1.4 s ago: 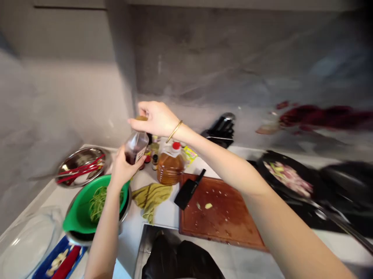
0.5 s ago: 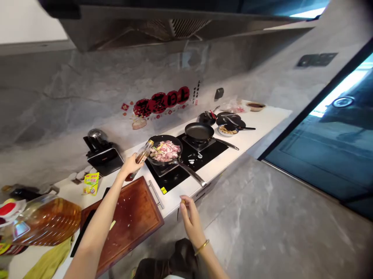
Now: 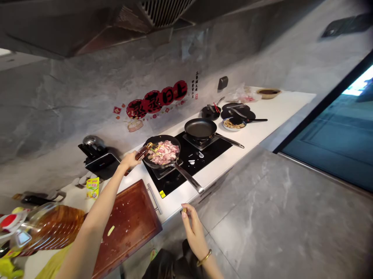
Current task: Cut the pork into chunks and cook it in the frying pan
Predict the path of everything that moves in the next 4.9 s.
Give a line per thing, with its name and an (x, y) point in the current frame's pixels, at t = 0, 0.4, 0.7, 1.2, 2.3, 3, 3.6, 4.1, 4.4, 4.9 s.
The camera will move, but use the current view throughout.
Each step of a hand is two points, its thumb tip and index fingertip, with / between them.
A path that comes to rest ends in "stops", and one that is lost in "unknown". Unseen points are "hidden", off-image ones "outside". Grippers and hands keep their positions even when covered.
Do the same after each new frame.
clear cooking wine bottle: (137, 158) (138, 157) (138, 158) (133, 160) (138, 153) (130, 206) (44, 257) (21, 240) (21, 244) (18, 252)
small gold bottle cap: (184, 209) (184, 208) (182, 206) (180, 206) (187, 205) (106, 195) outside outside outside outside
left hand: (140, 162)/(137, 156) (140, 162)/(137, 156) (139, 163)/(137, 158) (135, 163)/(132, 158) (143, 153)/(139, 149) (116, 225)/(115, 208) outside/(7, 277) outside outside outside
right hand: (184, 213)/(181, 206) (184, 212)/(181, 205) (182, 210)/(179, 203) (180, 208)/(177, 202) (186, 208)/(184, 201) (107, 195)/(99, 195) outside outside outside outside

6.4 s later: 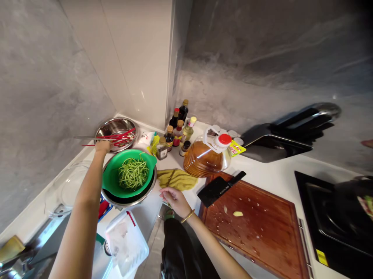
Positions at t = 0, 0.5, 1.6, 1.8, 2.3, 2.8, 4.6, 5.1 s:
pair of long red chopsticks: (107, 143) (84, 140) hidden hidden outside outside outside outside
black frying pan with pork: (361, 203) (361, 203) (361, 203) (361, 203) (361, 203) (346, 220) (341, 218) (343, 218)
left hand: (114, 144)/(110, 146) (93, 139)/(91, 139) unknown
right hand: (163, 191)/(159, 193) (158, 202)/(155, 202) unknown

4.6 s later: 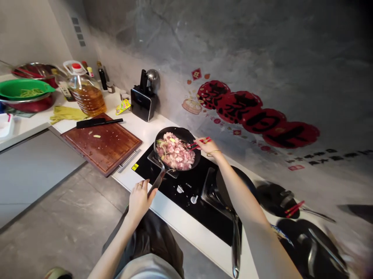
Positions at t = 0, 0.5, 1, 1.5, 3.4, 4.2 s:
pair of long red chopsticks: (194, 145) (188, 143) (184, 140) (189, 144) (193, 141) (186, 139)
left hand: (155, 188)/(150, 181) (157, 190)/(153, 192) stops
right hand: (194, 143)/(193, 144) (190, 140)/(187, 140) (185, 135)/(183, 136) (188, 142)/(187, 144) (193, 137)/(192, 140) (186, 134)/(185, 136)

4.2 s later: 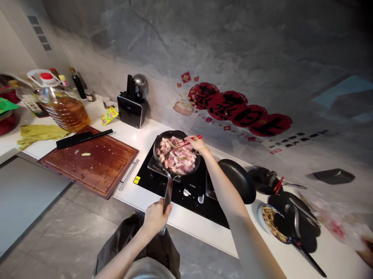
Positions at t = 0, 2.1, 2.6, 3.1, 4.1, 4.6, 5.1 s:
pair of long red chopsticks: (185, 143) (189, 146) (187, 151) (195, 143) (195, 140) (186, 152) (196, 155)
right hand: (185, 138)/(183, 139) (188, 142)/(187, 143) (187, 146)/(186, 148) (195, 139)/(192, 140) (193, 137)/(191, 140) (188, 145)/(188, 147) (195, 150)/(194, 153)

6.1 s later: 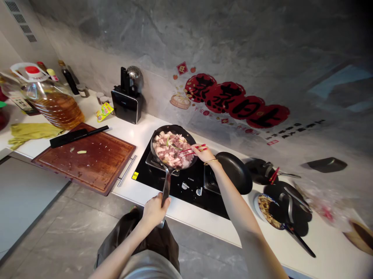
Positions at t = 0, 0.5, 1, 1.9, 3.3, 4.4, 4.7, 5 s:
pair of long red chopsticks: (191, 150) (190, 147) (183, 145) (185, 149) (189, 136) (183, 138) (175, 142) (175, 140)
right hand: (190, 147)/(190, 149) (189, 142)/(187, 142) (180, 143)/(178, 144) (184, 145)/(183, 146) (189, 131)/(187, 134) (183, 135)/(181, 138) (175, 138)/(173, 141) (175, 137)/(174, 140)

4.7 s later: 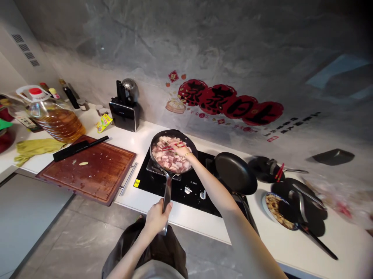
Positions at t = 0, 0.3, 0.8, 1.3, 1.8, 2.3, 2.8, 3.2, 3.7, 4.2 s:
pair of long red chopsticks: (173, 146) (173, 145) (192, 147) (193, 157) (184, 141) (171, 139) (179, 140) (188, 142) (186, 152) (196, 157)
right hand: (172, 142)/(171, 146) (173, 142)/(171, 144) (191, 145)/(191, 148) (190, 153)/(190, 155) (184, 137)/(183, 138) (169, 133)/(169, 138) (184, 134)/(181, 139) (192, 135)/(190, 140) (185, 145)/(186, 149) (193, 151)/(194, 157)

